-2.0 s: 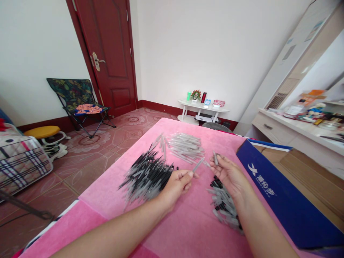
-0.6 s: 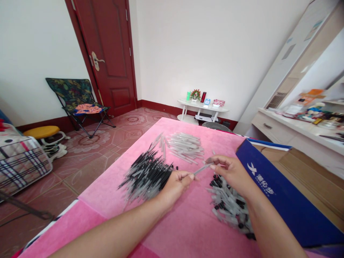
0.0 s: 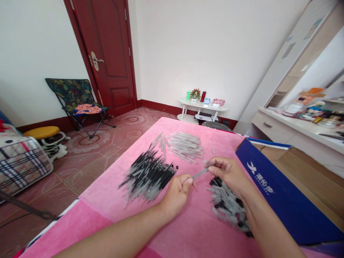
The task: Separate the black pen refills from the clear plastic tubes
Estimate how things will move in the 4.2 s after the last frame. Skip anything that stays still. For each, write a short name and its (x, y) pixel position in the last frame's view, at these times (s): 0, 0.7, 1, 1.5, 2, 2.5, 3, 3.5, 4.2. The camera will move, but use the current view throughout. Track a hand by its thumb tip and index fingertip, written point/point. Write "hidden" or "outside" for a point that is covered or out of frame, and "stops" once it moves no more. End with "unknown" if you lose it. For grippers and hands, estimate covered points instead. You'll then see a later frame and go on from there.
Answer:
clear plastic pen: (199, 174) (200, 175) (205, 182) (303, 181) hidden hidden hidden hidden hidden
clear plastic pen tube: hidden hidden hidden hidden hidden (184, 159) (176, 159) (164, 145) (170, 155)
black pen refill: hidden hidden hidden hidden hidden hidden hidden (168, 172) (202, 155)
left hand: (193, 179)/(196, 189) (194, 180)/(196, 190) (198, 181)/(200, 185) (198, 179)/(202, 180) (199, 181)/(200, 193) (201, 187)/(203, 200) (183, 160)/(184, 168) (166, 145)/(169, 149) (172, 151)/(173, 154)
right hand: (207, 169)/(207, 169) (208, 170)/(206, 170) (217, 179)/(214, 183) (316, 163)/(312, 172) (234, 167)/(233, 168) (190, 164)/(191, 163) (188, 168)/(190, 172) (168, 190)/(162, 186) (208, 156)/(209, 154)

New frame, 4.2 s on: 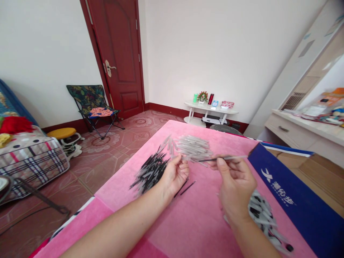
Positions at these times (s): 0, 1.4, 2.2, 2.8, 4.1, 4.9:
clear plastic pen tube: (180, 158) (181, 160) (184, 164) stops
small black end cap: hidden hidden (214, 164) (204, 167) (207, 165) (203, 165)
left hand: (181, 154)/(182, 158) (181, 157)/(181, 160) (187, 161)/(188, 164) stops
right hand: (220, 161)/(221, 159) (224, 164)/(222, 165) (213, 168)/(213, 169) (208, 168)/(204, 164) (207, 165)/(205, 168) (207, 165)/(204, 164)

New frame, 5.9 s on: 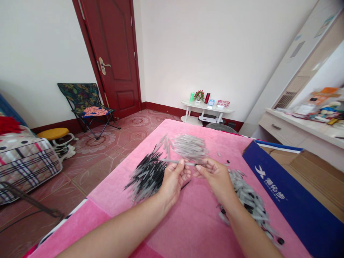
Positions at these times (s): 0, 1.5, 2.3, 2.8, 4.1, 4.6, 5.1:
clear plastic pen tube: (181, 163) (181, 163) (181, 163) (181, 164) (194, 168) (194, 169) (202, 171)
small black end cap: (196, 165) (196, 167) (195, 167) (194, 174) hidden hidden hidden
left hand: (184, 161)/(187, 165) (187, 162)/(190, 166) (184, 161)/(187, 166) (184, 161)/(188, 168) (195, 177)/(194, 186) (195, 177)/(195, 185) (199, 180)/(200, 188)
right hand: (196, 166)/(198, 165) (198, 164)/(199, 176) (196, 167)/(196, 172) (202, 165)/(202, 173) (228, 193)/(223, 193) (226, 192)/(218, 193) (217, 162)/(215, 159)

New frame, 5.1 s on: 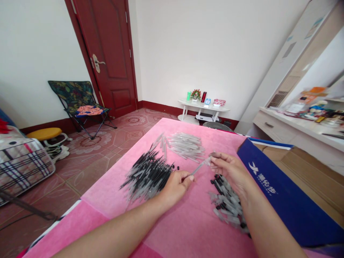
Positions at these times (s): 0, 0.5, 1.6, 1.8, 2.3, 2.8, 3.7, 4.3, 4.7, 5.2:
clear plastic pen tube: (198, 168) (198, 169) (196, 170) (197, 167) (319, 183) hidden hidden hidden hidden hidden
black pen refill: hidden hidden hidden hidden hidden hidden (199, 169) (186, 168) (186, 167) (193, 179)
clear plastic pen tube: hidden hidden hidden hidden hidden hidden (183, 158) (183, 168) stops
clear pen cap: (212, 157) (211, 157) (203, 160) (203, 153) hidden hidden hidden hidden hidden hidden
left hand: (194, 177)/(195, 185) (193, 177)/(195, 184) (194, 177)/(193, 188) (194, 177)/(197, 188) (201, 185)/(201, 196) (187, 167)/(192, 178) (183, 162)/(181, 153) (185, 164)/(187, 166) (183, 164)/(185, 167) (192, 170)/(192, 173)
right hand: (211, 159)/(210, 156) (212, 159)/(211, 157) (197, 162)/(201, 158) (202, 159)/(208, 145) (306, 166)/(297, 167) (220, 176)/(217, 174) (204, 172)/(201, 172) (217, 174)/(214, 174) (216, 181)/(215, 181) (206, 174)/(204, 175)

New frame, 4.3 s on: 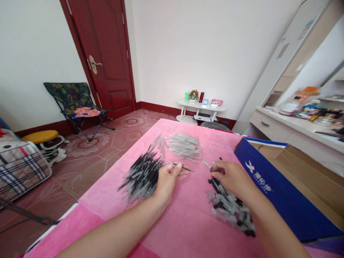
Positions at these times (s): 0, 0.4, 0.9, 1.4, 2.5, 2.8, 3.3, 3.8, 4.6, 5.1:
black pen refill: (183, 168) (183, 168) (190, 179) (189, 181) (191, 176) (187, 174) (202, 166) (203, 157) (203, 160) (200, 161)
clear plastic pen tube: (180, 168) (180, 169) (181, 169) (183, 169) (181, 163) (185, 172) (188, 172) (178, 161) (183, 167) (187, 168)
left hand: (182, 164)/(184, 166) (181, 164)/(182, 167) (190, 170)/(189, 173) (189, 170)/(189, 169) (186, 166)/(192, 169) (186, 166)/(190, 171) (188, 167)/(188, 163) (176, 159)/(176, 155) (182, 168)/(181, 164) (184, 168)/(184, 167)
right hand: (214, 173)/(211, 174) (213, 180)/(212, 180) (203, 174)/(201, 175) (201, 170)/(194, 163) (192, 176)/(196, 180) (193, 167)/(193, 172) (204, 154)/(204, 155) (210, 157)/(212, 155) (207, 161)/(207, 160) (205, 160)/(204, 157)

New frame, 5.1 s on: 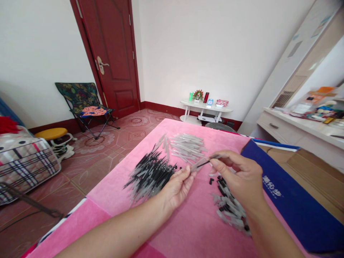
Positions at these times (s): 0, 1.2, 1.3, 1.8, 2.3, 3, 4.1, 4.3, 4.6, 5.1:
clear plastic pen tube: (192, 168) (186, 166) (186, 166) (183, 163) (182, 162) (183, 163) (187, 164) stops
small black end cap: hidden (204, 170) (204, 168) (203, 164) (199, 164) (196, 166) stops
left hand: (189, 169)/(190, 168) (186, 164)/(184, 164) (187, 164)/(184, 164) (183, 161)/(181, 161) (183, 160)/(181, 160) (184, 160)/(182, 160) stops
right hand: (213, 161)/(211, 159) (206, 173)/(202, 169) (205, 169)/(200, 164) (202, 165)/(203, 162) (199, 166)/(200, 162) (198, 169)/(197, 165) (200, 164)/(199, 174) (197, 167)/(198, 170) (197, 167)/(198, 172) (199, 163)/(200, 174)

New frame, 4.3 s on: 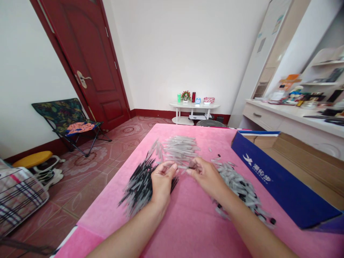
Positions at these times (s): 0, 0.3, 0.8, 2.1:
clear plastic pen tube: (179, 167) (179, 167) (180, 167) (200, 175)
left hand: (176, 166)/(174, 163) (176, 166)/(174, 163) (177, 166)/(175, 163) (187, 168)/(192, 170)
right hand: (189, 168)/(191, 171) (189, 168)/(191, 174) (191, 164)/(193, 175) (210, 158)/(223, 170)

